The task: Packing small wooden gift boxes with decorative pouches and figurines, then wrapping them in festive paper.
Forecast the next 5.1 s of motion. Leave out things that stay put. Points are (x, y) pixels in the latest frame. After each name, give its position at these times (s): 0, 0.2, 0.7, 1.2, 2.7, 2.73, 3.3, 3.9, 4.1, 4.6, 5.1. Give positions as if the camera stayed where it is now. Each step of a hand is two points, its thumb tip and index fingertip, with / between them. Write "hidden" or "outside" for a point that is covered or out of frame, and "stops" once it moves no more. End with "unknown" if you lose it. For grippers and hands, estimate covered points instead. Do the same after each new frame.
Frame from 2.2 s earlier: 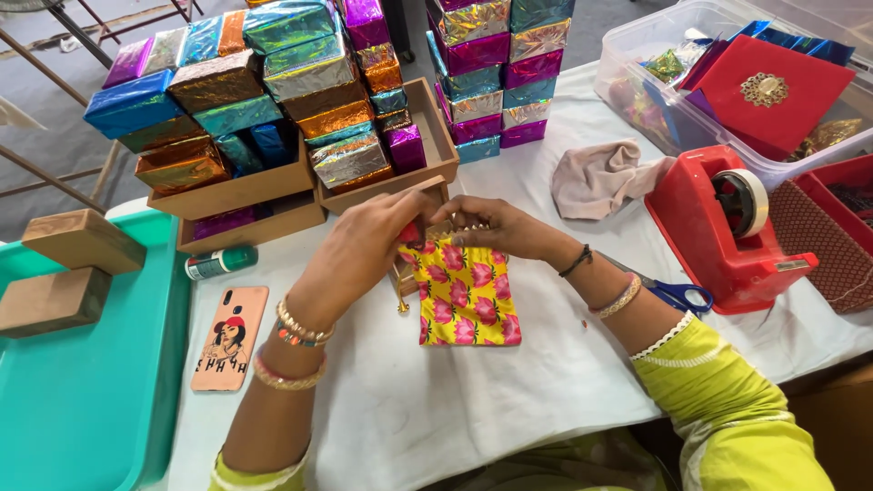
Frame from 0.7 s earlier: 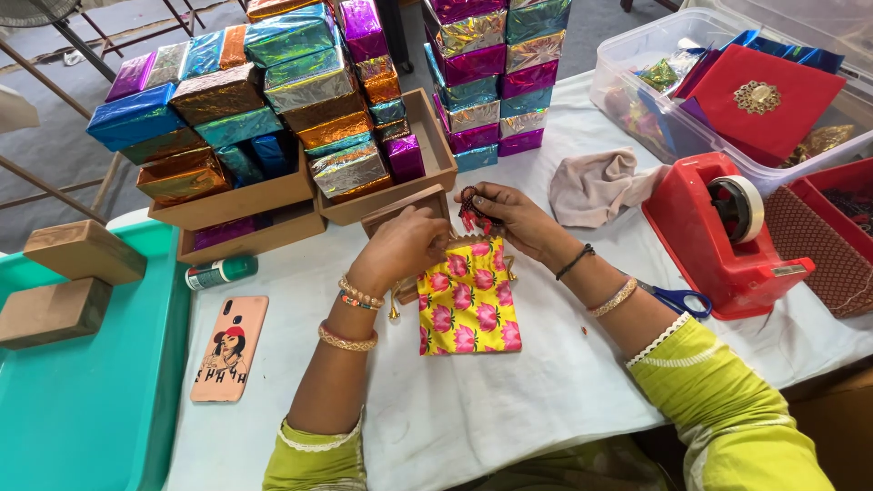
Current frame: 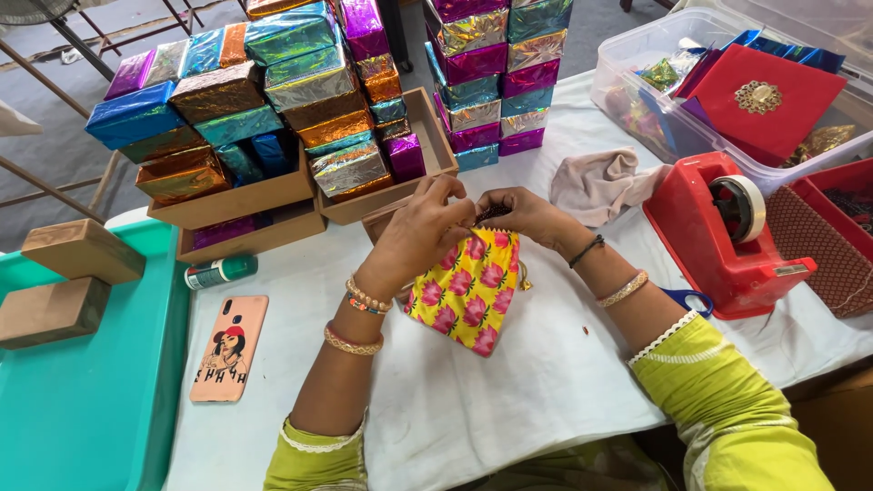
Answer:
yellow floral drawstring pouch: (467, 289) (467, 287) (467, 290) (472, 306) (480, 264) (480, 262) (464, 230) (463, 223) (468, 221) (461, 231) (433, 184)
dark bead string with red tassel: (490, 213) (490, 217) (490, 227) (490, 238) (468, 234) (466, 233) hidden hidden hidden hidden hidden
left hand: (465, 231)/(468, 215) (467, 235)/(465, 218) (470, 233)/(472, 222) (477, 245)/(474, 243) (457, 236)/(452, 217) (456, 235)/(452, 213) (437, 211)/(441, 175) (421, 220)/(418, 170) (407, 221)/(418, 179) (428, 208)/(434, 171) (411, 207)/(407, 169)
right hand: (481, 227)/(473, 219) (477, 216)/(468, 222) (479, 227)/(468, 236) (486, 258)/(477, 252) (460, 225)/(455, 213) (460, 223)/(454, 210) (478, 228)/(447, 178) (503, 171)/(480, 147) (522, 161)/(506, 141) (481, 221)/(462, 189) (445, 178)/(436, 160)

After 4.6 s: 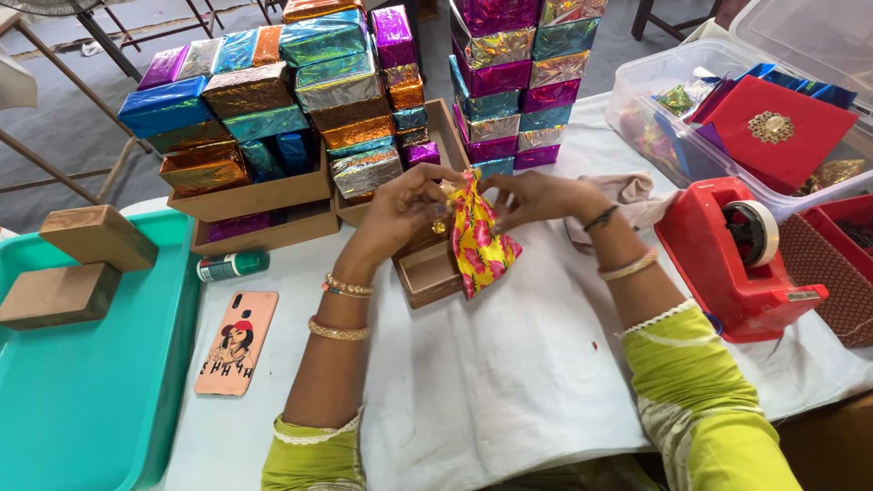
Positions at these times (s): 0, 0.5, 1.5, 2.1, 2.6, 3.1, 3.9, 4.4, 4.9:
yellow floral drawstring pouch: (479, 237) (456, 190) (438, 246) (437, 253) stops
left hand: (449, 213)/(458, 178) (431, 212)/(430, 174) (435, 263)/(440, 235) (423, 260)/(430, 249) (426, 268)/(415, 238) (418, 260)/(418, 254) (413, 262)/(414, 254) (417, 257)/(419, 254) (408, 260)/(417, 253)
right hand: (497, 231)/(479, 198) (465, 186)/(458, 168) (442, 245)/(431, 220) (449, 254)/(446, 214) (453, 247)/(445, 229) (475, 205)/(466, 179) (467, 236)/(456, 218) (453, 238)/(456, 244) (461, 237)/(457, 230)

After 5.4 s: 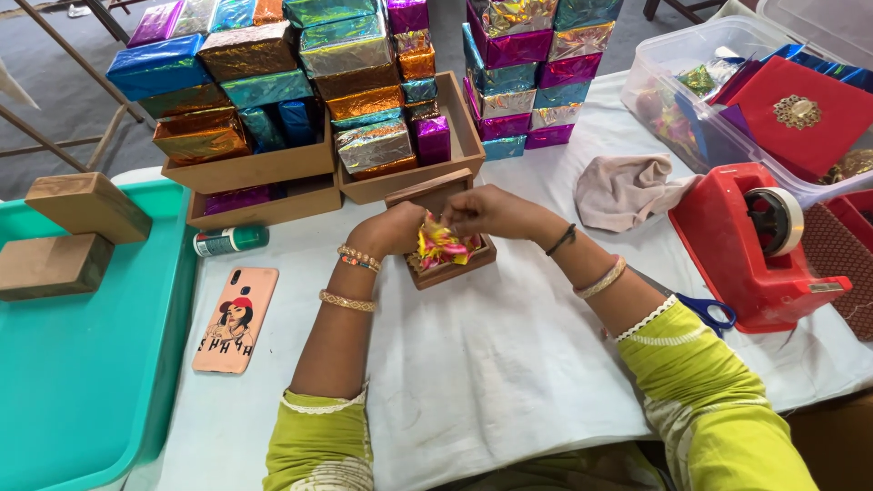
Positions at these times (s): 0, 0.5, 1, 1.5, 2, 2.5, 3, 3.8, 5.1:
left hand: (419, 240)/(425, 235) (413, 241)/(418, 238) (414, 240)/(423, 236) (424, 249)/(426, 238) (461, 248)/(455, 235) (431, 265)/(440, 255) (462, 265)/(441, 221) (469, 285)/(460, 239) (461, 283)/(452, 270)
right hand: (455, 234)/(447, 225) (467, 224)/(451, 202) (467, 237)/(451, 211) (455, 239)/(447, 216) (448, 240)/(439, 227) (450, 237)/(453, 225) (455, 227)/(459, 211) (468, 200)/(469, 184) (464, 254)/(453, 221)

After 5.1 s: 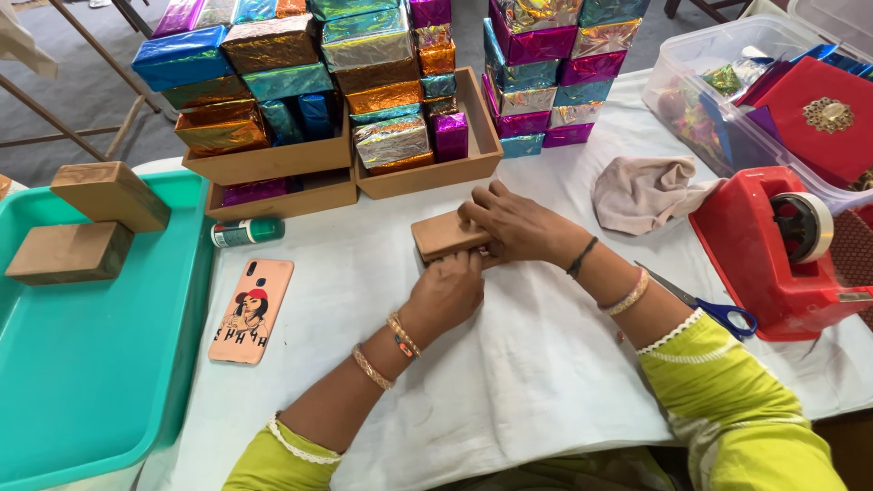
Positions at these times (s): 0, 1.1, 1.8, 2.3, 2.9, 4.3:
small hinged wooden box: (452, 237) (459, 250) (454, 253) (451, 250) (455, 226) (455, 217)
left hand: (476, 282)/(467, 269) (447, 305)/(445, 212) (439, 304)/(444, 221) (443, 300)/(451, 232) (429, 260)/(406, 214) (627, 192)/(622, 186)
right hand: (480, 254)/(470, 220) (487, 280)/(453, 216) (475, 278)/(450, 216) (476, 284)/(449, 217) (488, 259)/(472, 192) outside

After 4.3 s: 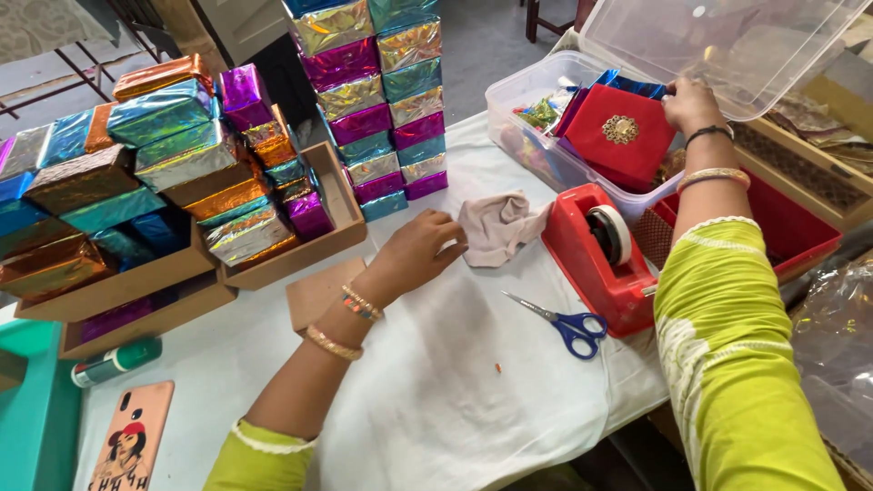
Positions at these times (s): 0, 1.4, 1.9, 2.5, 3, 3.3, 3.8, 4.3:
red envelope with gold ornament: (619, 135) (618, 135) (625, 134) (626, 136) (624, 136) (624, 136) (629, 139) (631, 151)
left hand: (462, 250)/(458, 244) (555, 140)/(555, 122) (553, 134)/(555, 127) (551, 133)/(541, 125) (549, 137)/(537, 133) (552, 142)/(546, 136) (561, 141)/(566, 120) (556, 137)/(544, 131)
right hand: (663, 99)/(667, 86) (614, 114)/(645, 97) (635, 80)/(650, 93) (638, 78)/(646, 92) (638, 77)/(645, 97) (639, 78)/(647, 98) (593, 104)/(590, 91) (575, 134)/(570, 128)

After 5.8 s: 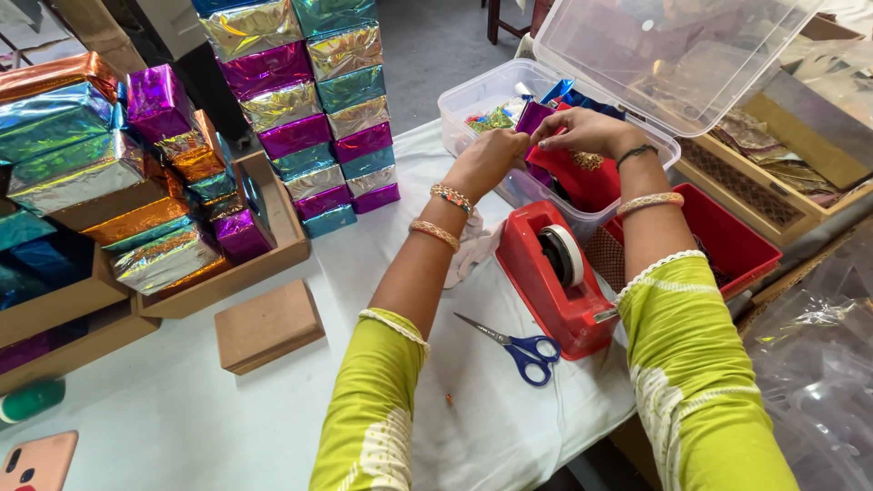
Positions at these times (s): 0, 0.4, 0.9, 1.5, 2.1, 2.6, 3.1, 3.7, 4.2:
purple foil wrapping sheet: (535, 136) (532, 141) (537, 144) (542, 145) (547, 147) (553, 151) (558, 144) (574, 113) (582, 103)
left hand: (523, 157)/(523, 149) (521, 145)/(518, 129) (524, 148)/(523, 136) (530, 145)/(520, 147) (530, 151)/(523, 141) (541, 155)/(535, 157) (590, 187)/(548, 161) (600, 199)/(542, 183) (573, 161)/(564, 142)
right hand: (542, 146)/(535, 144) (533, 155)/(530, 154) (541, 157)/(546, 149) (545, 141)/(546, 140) (539, 138)/(554, 139) (549, 118)/(553, 127) (554, 103)/(551, 108) (588, 63)/(584, 74) (603, 38)/(598, 55)

